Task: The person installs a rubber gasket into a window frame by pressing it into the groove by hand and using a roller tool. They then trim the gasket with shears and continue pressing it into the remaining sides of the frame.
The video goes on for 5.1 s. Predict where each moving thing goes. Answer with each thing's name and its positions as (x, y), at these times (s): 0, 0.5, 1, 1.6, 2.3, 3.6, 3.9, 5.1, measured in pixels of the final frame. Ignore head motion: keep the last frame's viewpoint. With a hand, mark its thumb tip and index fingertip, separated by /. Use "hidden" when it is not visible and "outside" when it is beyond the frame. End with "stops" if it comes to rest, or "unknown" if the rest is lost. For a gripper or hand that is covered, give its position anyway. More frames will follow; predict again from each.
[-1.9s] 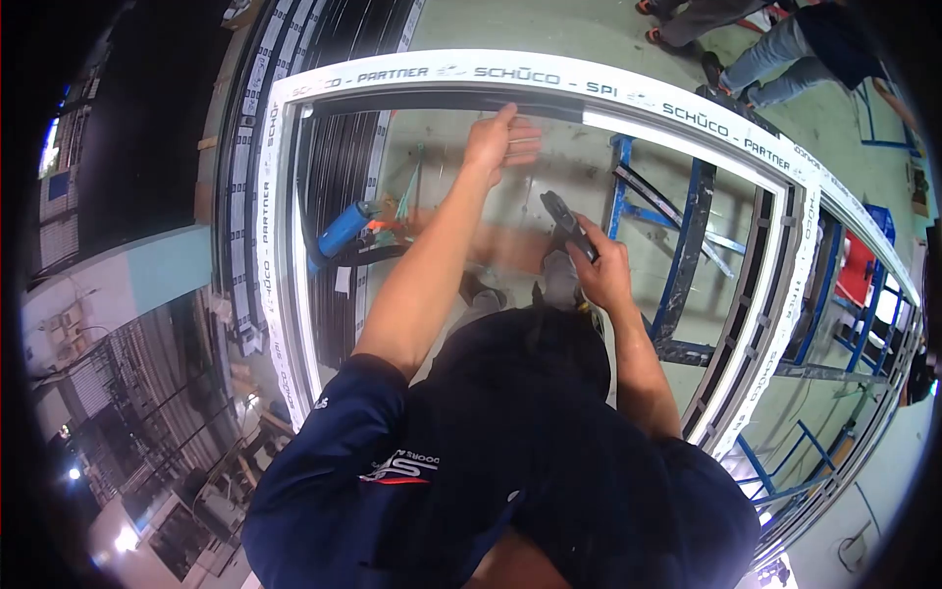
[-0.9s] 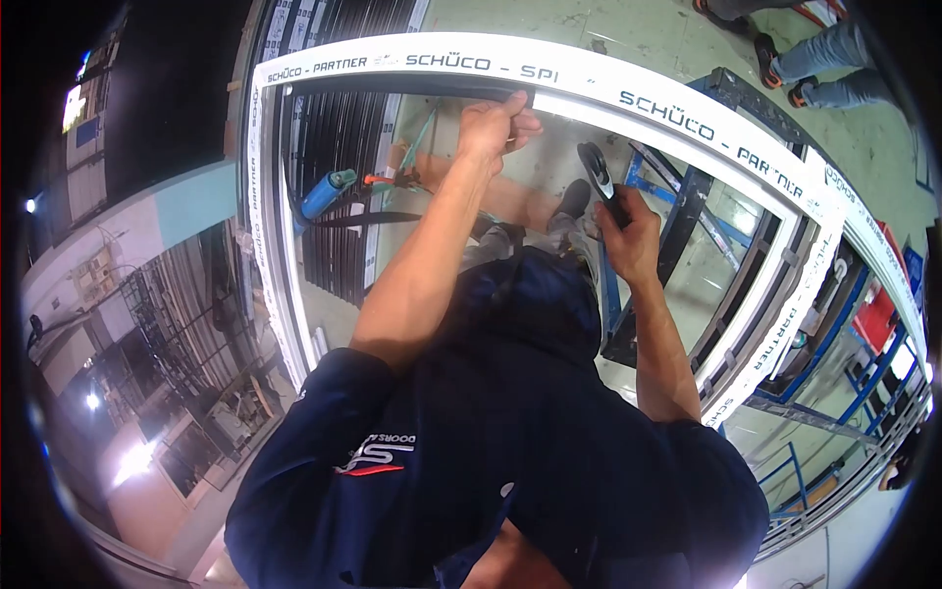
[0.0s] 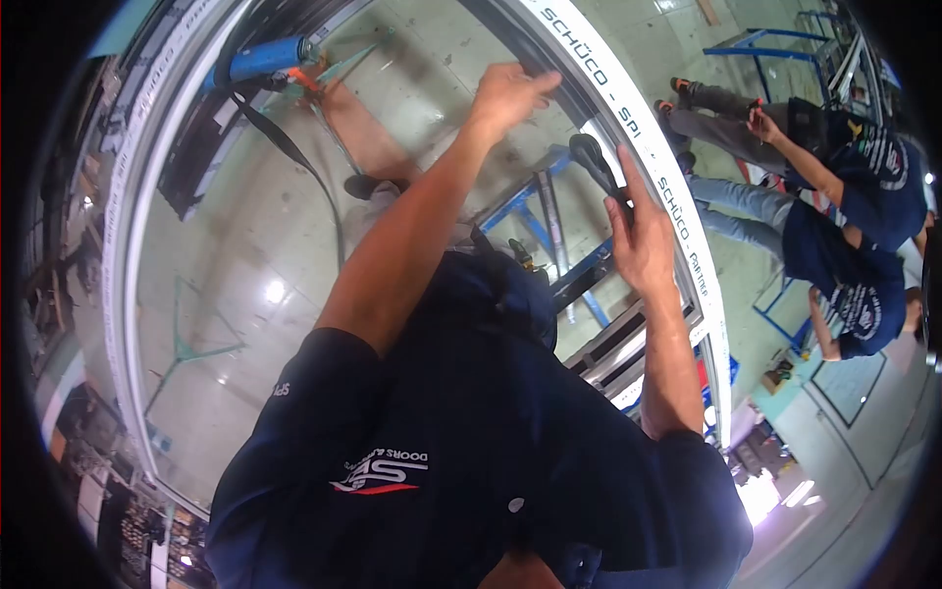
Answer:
black hand roller tool: (602, 172) (574, 122) (552, 88) (539, 79) (533, 154) (583, 157) (584, 169) (590, 187)
long black rubber gasket: (515, 41) (509, 26) (493, 12) (475, 1) outside outside outside outside
left hand: (557, 79)/(547, 78) (540, 58)/(528, 67) (511, 24)/(509, 36) (489, 10)/(485, 23) (475, 5)/(471, 25) outside/(466, 13) outside outside
right hand: (611, 195)/(613, 161) (602, 154)/(581, 120) (584, 129)/(559, 96) (578, 128)/(549, 92) (566, 181)/(544, 152) (598, 189)/(595, 155) (596, 200)/(597, 168) (600, 220)/(605, 192)

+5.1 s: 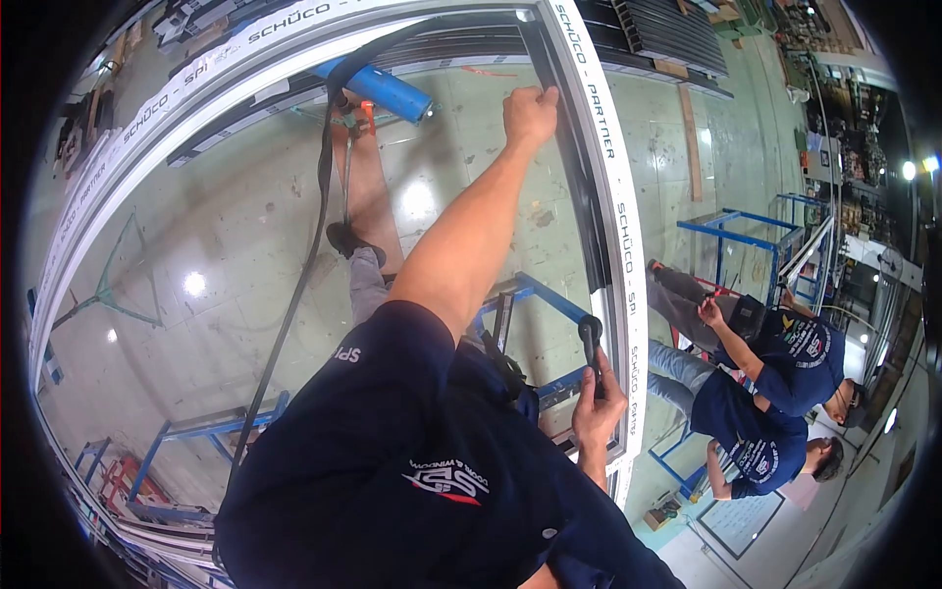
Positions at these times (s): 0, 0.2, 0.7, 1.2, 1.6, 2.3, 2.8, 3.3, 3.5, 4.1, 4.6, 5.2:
black hand roller tool: (592, 346) (601, 341) (582, 352) (587, 354) (590, 341) (601, 304) (612, 305) (603, 293) (604, 287) (598, 271) (597, 239) (591, 216)
long black rubber gasket: (546, 74) (542, 64) (554, 96) (552, 100) (557, 105) (570, 159) (577, 176) (577, 180) (575, 178) (576, 179) (566, 167) (566, 167)
left hand: (553, 89)/(546, 110) (555, 85)/(547, 105) (562, 116)/(555, 138) (563, 121)/(554, 146) (566, 134)/(556, 153) (584, 187)/(572, 201) (587, 207)/(572, 211) (588, 207)/(575, 219) (589, 205)/(575, 222) (589, 204)/(574, 223) (542, 194)/(564, 206) (552, 196)/(574, 217)
right hand: (592, 372)/(600, 353) (598, 371)/(608, 350) (583, 376)/(595, 355) (586, 378)/(598, 358) (586, 370)/(597, 348) (611, 327)/(612, 305) (614, 328)/(624, 313) (619, 317)/(613, 294) (621, 312)/(614, 291) (617, 290)/(610, 269) (612, 265)/(607, 244) (607, 239)/(601, 218)

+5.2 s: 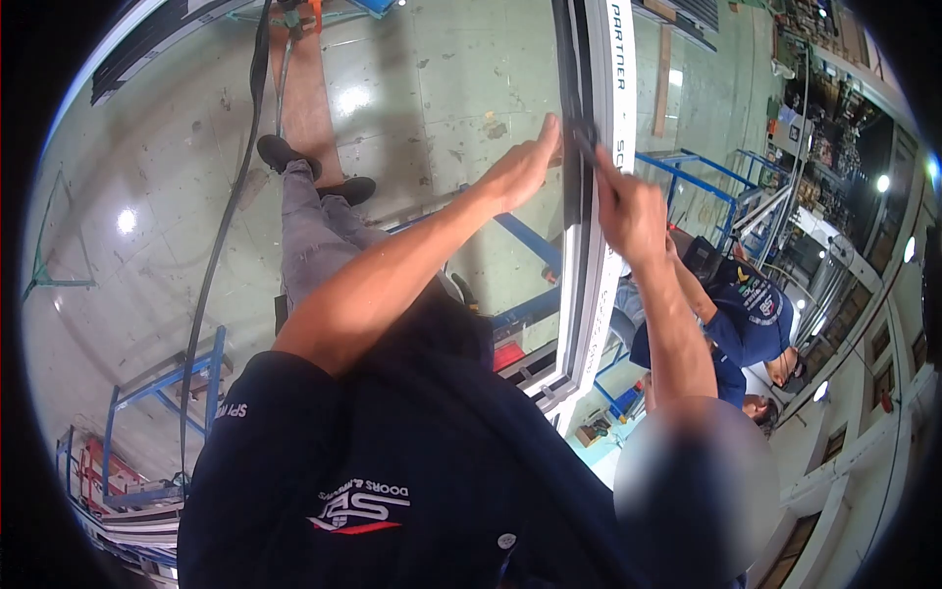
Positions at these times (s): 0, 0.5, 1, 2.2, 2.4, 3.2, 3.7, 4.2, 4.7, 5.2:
black hand roller tool: (589, 150) (586, 177) (586, 150) (578, 165) (579, 177) (578, 141) (577, 69) (573, 55) (571, 28) outside
long black rubber gasket: (570, 82) (570, 82) (570, 82) (559, 73) (555, 75) (544, 43) (524, 18) stops
left hand: (547, 119)/(559, 143) (547, 136)/(557, 147) (531, 135)/(557, 147) (569, 119)/(552, 125) (568, 115)/(554, 130) (556, 58)/(548, 88) (528, 63)/(550, 71) (560, 100)/(556, 72) (536, 133)/(531, 90) (448, 167)/(435, 136)
right hand: (605, 179)/(600, 155) (607, 202)/(602, 178) (604, 182)/(600, 156) (597, 201)/(592, 173) (597, 197)/(593, 170) (592, 166)/(587, 140) (593, 104)/(588, 79) (589, 67)/(584, 47) (589, 49)/(585, 26) (583, 10)/outside

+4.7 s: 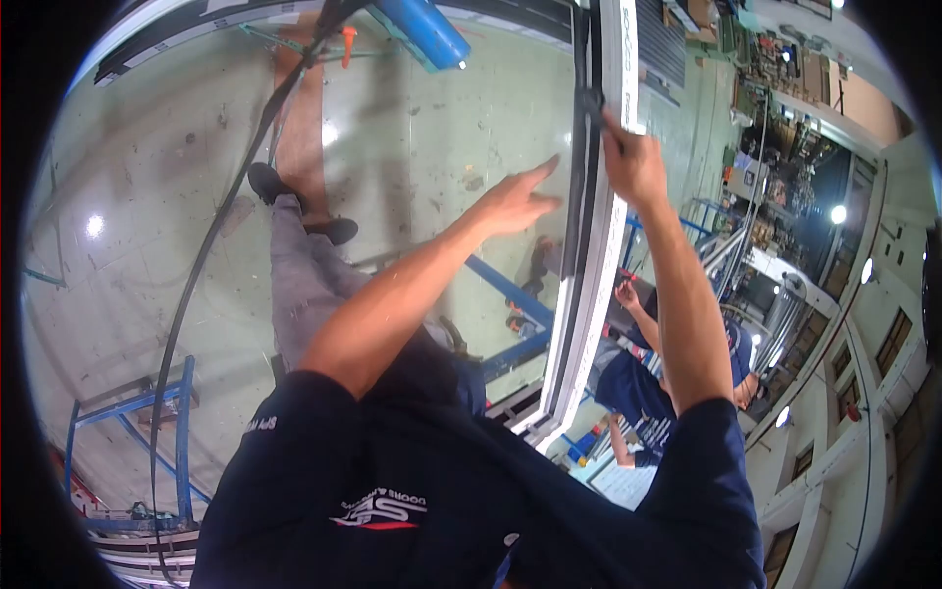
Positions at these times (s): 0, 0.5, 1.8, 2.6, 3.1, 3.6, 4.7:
black hand roller tool: (595, 112) (594, 81) (596, 70) (605, 135) (496, 338) (589, 65) outside
long black rubber gasket: (581, 125) (581, 125) (581, 125) outside outside hidden outside
left hand: (554, 198)/(548, 158) (460, 219)/(446, 188) (292, 195)/(286, 186) (309, 79)/(298, 53) (287, 97)/(277, 90) unknown
right hand: (608, 132)/(606, 111) (607, 98)/(603, 81) (610, 92)/(604, 74) (608, 149)/(603, 126) (494, 355)/(490, 348) (577, 94)/(575, 91) outside

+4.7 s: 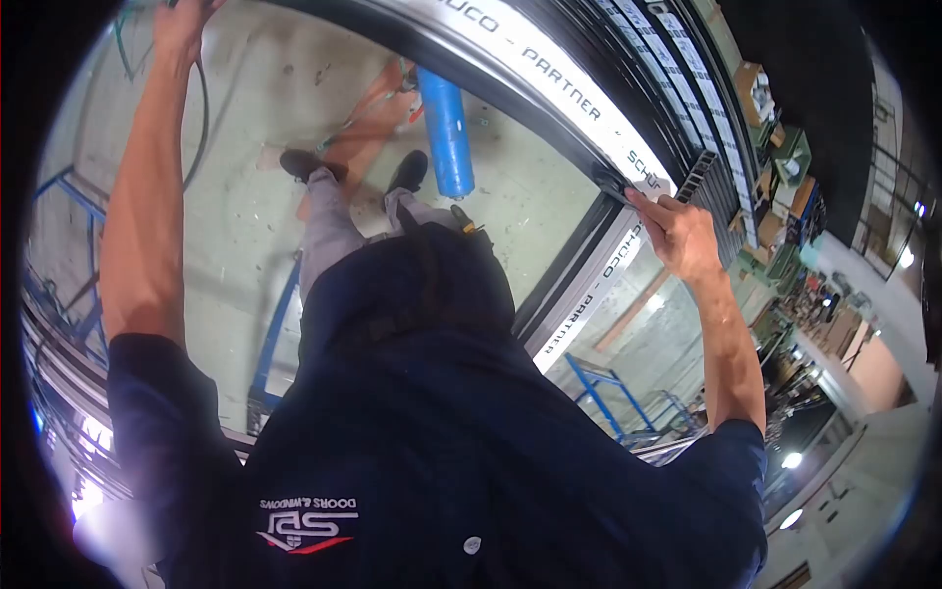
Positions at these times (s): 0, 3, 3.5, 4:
black hand roller tool: (618, 190) hidden hidden (355, 33)
long black rubber gasket: (383, 32) hidden hidden (229, 40)

